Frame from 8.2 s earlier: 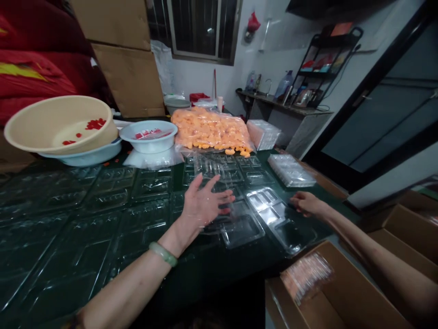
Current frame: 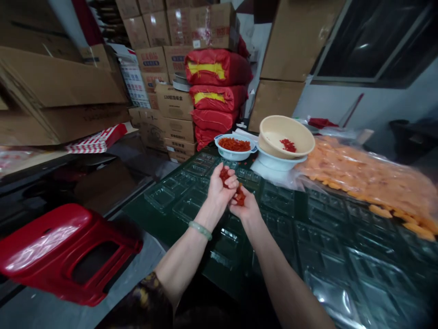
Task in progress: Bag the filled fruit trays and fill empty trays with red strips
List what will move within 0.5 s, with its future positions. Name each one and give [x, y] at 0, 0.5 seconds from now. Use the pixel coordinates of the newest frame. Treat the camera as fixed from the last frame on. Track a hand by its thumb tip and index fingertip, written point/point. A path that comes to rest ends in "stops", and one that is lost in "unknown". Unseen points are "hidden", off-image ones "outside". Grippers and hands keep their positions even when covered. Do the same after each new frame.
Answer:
handful of red strips: [224, 175] [158, 186]
small handful of red strips: [237, 183] [221, 170]
left hand: [223, 163]/[226, 171] [161, 174]/[164, 181]

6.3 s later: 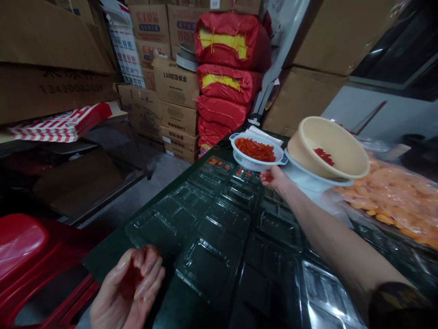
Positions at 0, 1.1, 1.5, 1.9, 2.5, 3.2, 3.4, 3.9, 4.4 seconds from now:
handful of red strips: [136, 277] [127, 288] [91, 312] [79, 314] [65, 328] outside [73, 328] outside outside
small handful of red strips: [269, 178] [241, 175] [227, 173] hidden hidden hidden hidden hidden hidden
left hand: [139, 258]/[135, 273] [136, 267]/[133, 279] [100, 284]/[103, 298] [84, 288]/[88, 304] [72, 302]/[74, 319] [72, 304]/[78, 321] [77, 303]/[83, 318] [87, 302]/[93, 317] [93, 303]/[100, 319]
right hand: [260, 165]/[259, 168] [262, 165]/[260, 168] [221, 170]/[219, 168] [179, 191]/[183, 191] [178, 186]/[173, 188] [186, 183]/[186, 187] [187, 192]/[192, 193] [200, 189]/[198, 183] [216, 178]/[218, 182]

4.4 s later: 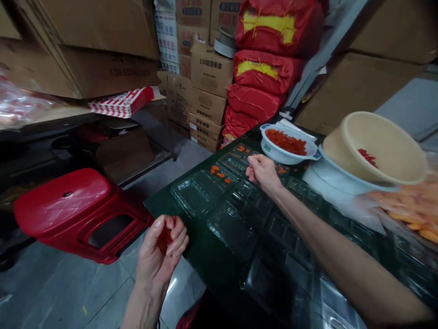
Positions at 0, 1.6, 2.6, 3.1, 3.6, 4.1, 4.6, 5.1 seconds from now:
handful of red strips: [165, 239] [257, 231] [210, 230] [212, 222] [209, 221] [239, 228] [235, 233] [224, 230]
left hand: [168, 219]/[172, 230] [271, 228]/[269, 211] [221, 215]/[216, 202] [228, 212]/[223, 215] [225, 212]/[223, 213] [253, 226]/[251, 225] [243, 211]/[242, 212] [234, 208]/[232, 208]

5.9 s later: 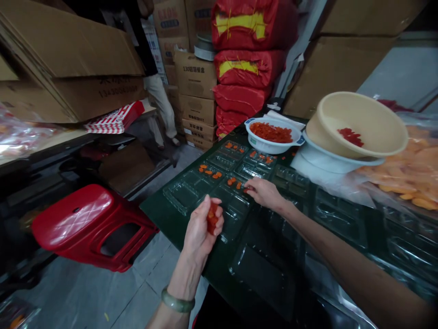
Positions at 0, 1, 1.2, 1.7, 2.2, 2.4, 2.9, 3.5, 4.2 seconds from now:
handful of red strips: [212, 218] [250, 216] [251, 220] [248, 221] [256, 223] [259, 222] [287, 218] [269, 207] [252, 196]
left hand: [211, 196]/[219, 202] [257, 201]/[257, 195] [258, 204]/[257, 198] [256, 203]/[253, 199] [266, 204]/[262, 204] [270, 204]/[267, 203] [309, 223]/[306, 223] [292, 179]/[292, 184] [255, 190]/[256, 185]
right hand: [250, 188]/[246, 187] [292, 177]/[297, 175] [289, 160]/[289, 163] [279, 163]/[278, 166] [293, 164]/[295, 167] [294, 163]/[297, 163] [287, 203]/[282, 228] [301, 194]/[294, 195] [315, 172]/[315, 174]

